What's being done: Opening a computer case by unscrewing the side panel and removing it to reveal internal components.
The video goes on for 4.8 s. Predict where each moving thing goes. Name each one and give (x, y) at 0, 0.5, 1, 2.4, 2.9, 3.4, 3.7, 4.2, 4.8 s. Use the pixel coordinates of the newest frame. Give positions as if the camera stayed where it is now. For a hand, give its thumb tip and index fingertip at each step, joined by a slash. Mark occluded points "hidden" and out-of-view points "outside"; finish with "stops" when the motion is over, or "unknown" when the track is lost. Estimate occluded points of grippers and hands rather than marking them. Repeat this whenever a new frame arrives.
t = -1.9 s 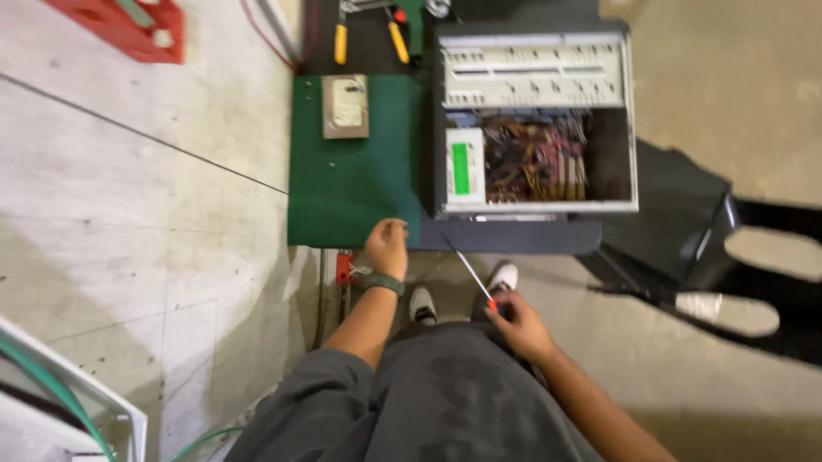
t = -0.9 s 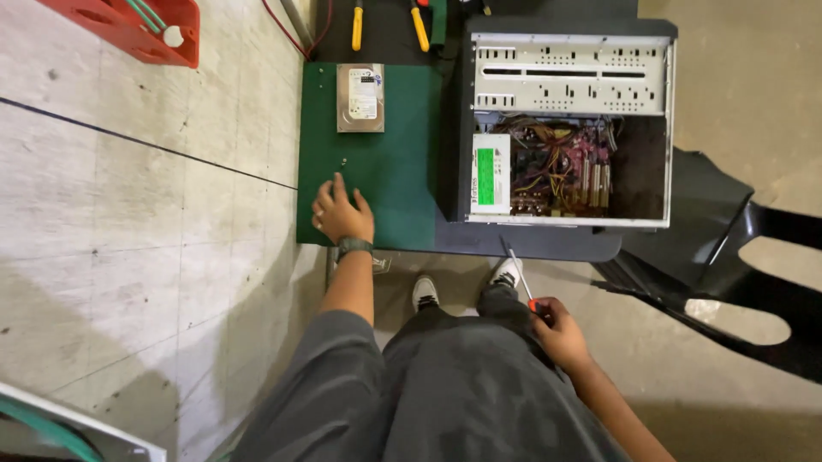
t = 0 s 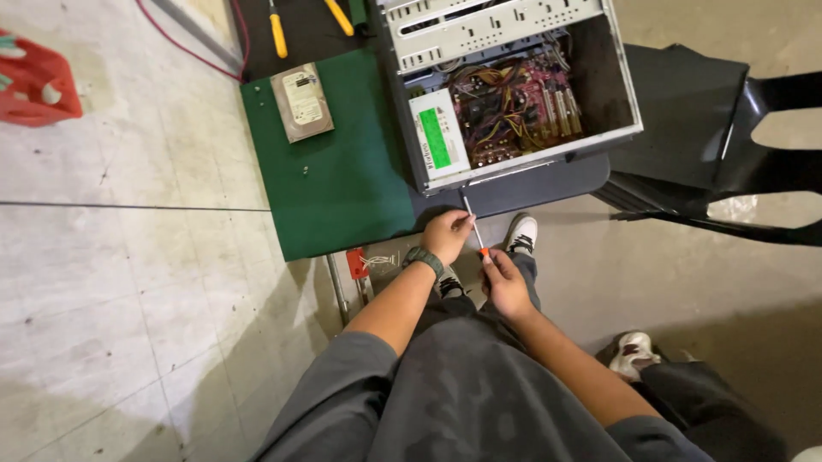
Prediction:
orange and black screwdriver: (482, 244) (479, 243) (477, 239) (472, 246) (472, 243) (476, 244) (478, 247) (493, 239) (575, 214)
left hand: (477, 218)/(470, 215) (476, 215)/(471, 213) (430, 208)/(433, 206) (457, 206)/(458, 197) (463, 194)/(463, 192) stops
right hand: (487, 257)/(478, 256) (484, 254)/(473, 254) (478, 258)/(486, 259) (481, 257)/(474, 262) (478, 257)/(470, 269) (480, 262)/(476, 261) (482, 258)/(481, 259) (488, 263)/(502, 247) (591, 236)/(588, 229)

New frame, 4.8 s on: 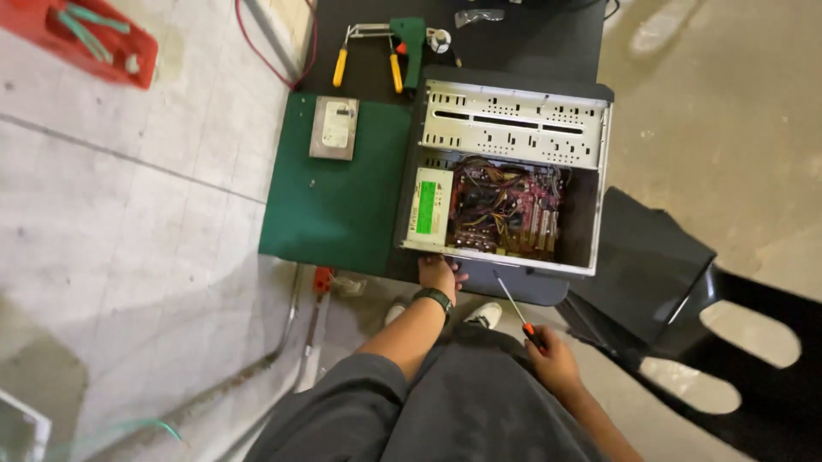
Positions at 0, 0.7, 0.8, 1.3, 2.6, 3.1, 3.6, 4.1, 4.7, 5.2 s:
orange and black screwdriver: (523, 320) (565, 312) (564, 311) (566, 309) (568, 305) (580, 306) (561, 317) (497, 316) (474, 346) (439, 337)
left hand: (436, 258)/(441, 259) (433, 255)/(441, 255) (431, 255)/(441, 256) (432, 256)/(438, 256) (431, 255)/(431, 255) (395, 261)/(406, 263) (302, 208)/(303, 204) (306, 191)/(307, 187) (301, 195)/(302, 191) (419, 230)/(409, 186)
right hand: (527, 345)/(528, 337) (576, 335)/(573, 331) (573, 332)/(570, 327) (574, 331)/(572, 329) (584, 327)/(581, 319) (594, 326)/(587, 318) (570, 337)/(569, 329) (502, 334)/(504, 328) (474, 370)/(478, 362) (437, 360)/(442, 349)

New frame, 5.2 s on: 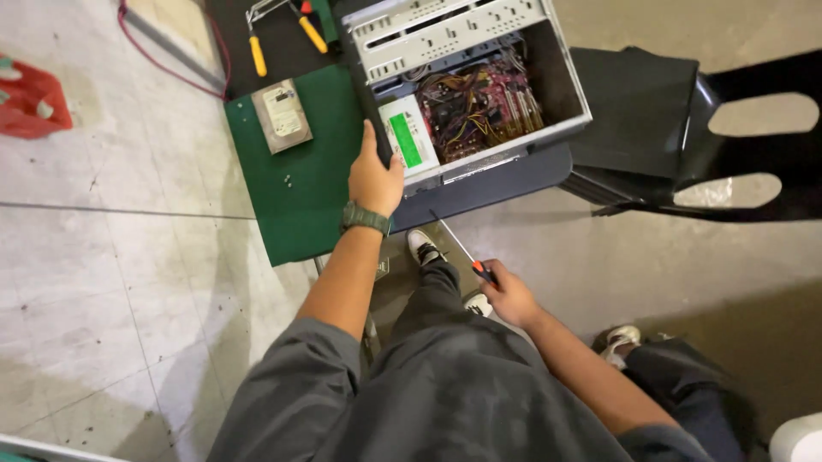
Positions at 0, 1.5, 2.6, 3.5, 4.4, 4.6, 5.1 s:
orange and black screwdriver: (471, 259) (462, 260) stops
open computer case: (467, 77) (473, 93) (477, 83) stops
left hand: (401, 157)/(370, 120) (423, 176)/(429, 155) (423, 177)/(428, 157) (398, 213)/(400, 205) (429, 218)/(431, 213) stops
right hand: (479, 280)/(479, 268) (468, 272)/(461, 276) (461, 274)/(452, 281) (456, 271)/(455, 281) (460, 280)/(460, 282) stops

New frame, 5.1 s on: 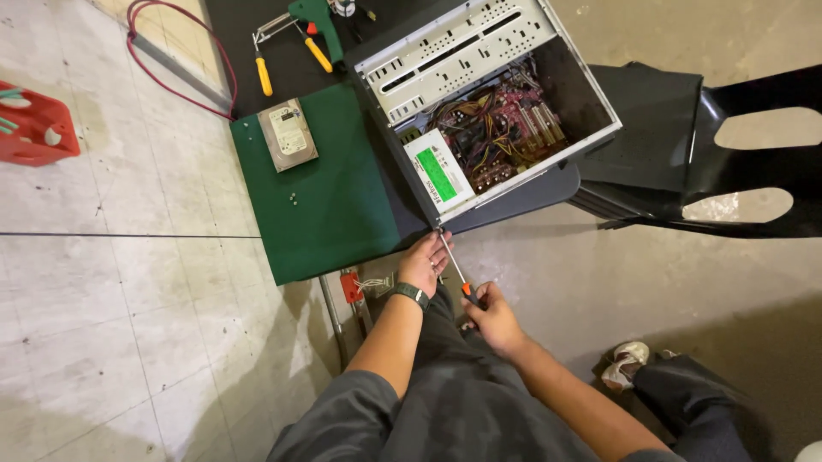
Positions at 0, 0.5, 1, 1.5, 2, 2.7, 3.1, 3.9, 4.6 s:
orange and black screwdriver: (464, 282) (462, 281) (463, 282) (470, 290) (552, 312) (570, 270) (625, 259) (675, 129) (608, 87)
gray power supply with green label: (439, 171) (439, 171) (439, 171) (439, 171) (439, 171) (439, 171) (439, 171) (441, 175) (423, 171)
small silver screw: (439, 228) (438, 230) (435, 229) hidden hidden (287, 204) stops
left hand: (435, 234)/(438, 230) (435, 235)/(438, 229) (432, 233)/(436, 230) (417, 237)/(417, 236) (286, 224)/(286, 220) (285, 206)/(288, 206) (409, 166)/(407, 155) (450, 190)/(445, 149) (445, 171)/(431, 142)
right hand: (463, 300)/(471, 299) (459, 297)/(468, 292) (467, 301)/(466, 289) (471, 305)/(473, 293) (554, 326)/(553, 316) (570, 279)/(574, 278) (625, 260)/(625, 265) (651, 128)/(644, 151) (577, 105)/(595, 108)

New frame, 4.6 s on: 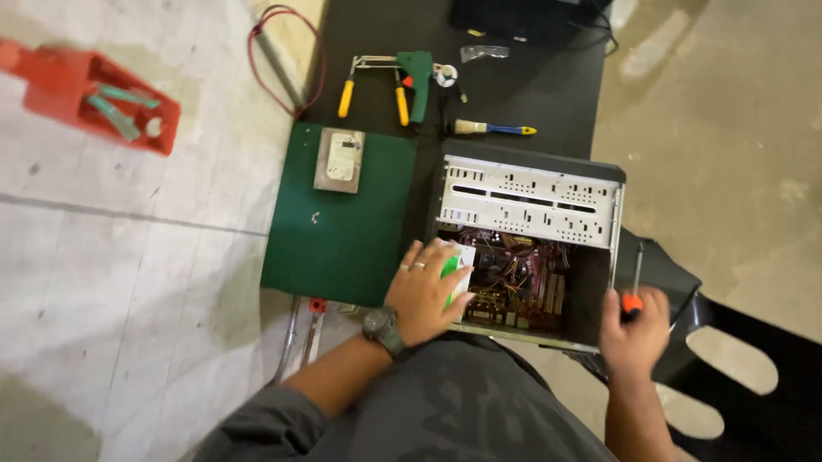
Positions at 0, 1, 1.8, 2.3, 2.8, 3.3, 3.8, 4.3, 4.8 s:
orange and black screwdriver: (635, 293) hidden hidden (369, 351) (358, 284) (361, 267) (450, 270) (453, 296) (417, 222)
gray power supply with green label: (452, 278) (450, 285) (460, 280) (467, 285) (503, 293) (620, 342) (666, 305) (515, 279) (491, 247)
left hand: (473, 299)/(473, 266) (440, 362)/(435, 318) (445, 352)/(458, 343) (382, 344)/(406, 332) (374, 264)/(391, 262) (378, 256)/(394, 268) (463, 267)/(473, 276) (506, 323)/(468, 256) (446, 224)/(443, 190)
right hand: (603, 291)/(616, 302) (441, 259)/(451, 242) (436, 280)/(486, 247) (452, 287)/(496, 236) (518, 280)/(532, 228) (636, 293)/(587, 262) (667, 270)/(625, 265) (560, 260)/(549, 232) (550, 244)/(533, 254)

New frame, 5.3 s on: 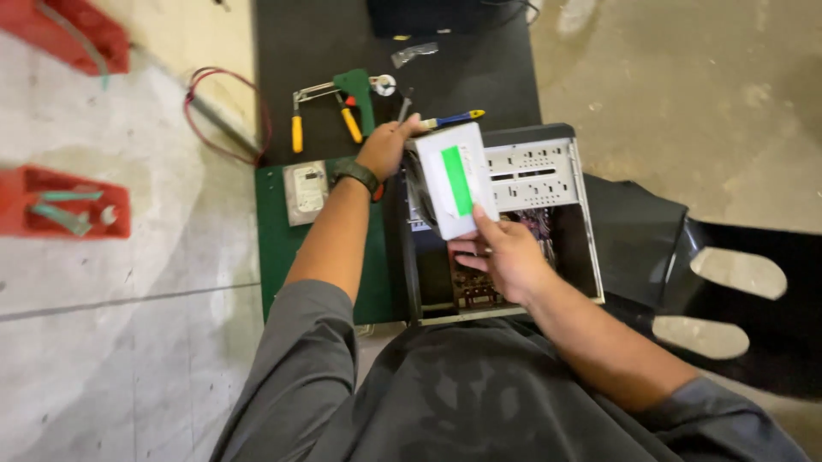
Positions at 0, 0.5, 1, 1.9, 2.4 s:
orange and black screwdriver: (394, 135) (385, 140) (363, 272) (402, 265) (402, 264)
gray power supply with green label: (452, 181) (435, 163) (430, 156) stops
left hand: (423, 115)/(423, 132) (407, 120)/(410, 144) (370, 228)/(380, 231) (408, 254)/(390, 243) (408, 256)/(386, 243)
right hand: (477, 205)/(461, 226) (471, 197)/(454, 228) (529, 232)/(529, 232) (518, 225)/(518, 231) (527, 222)/(526, 229)

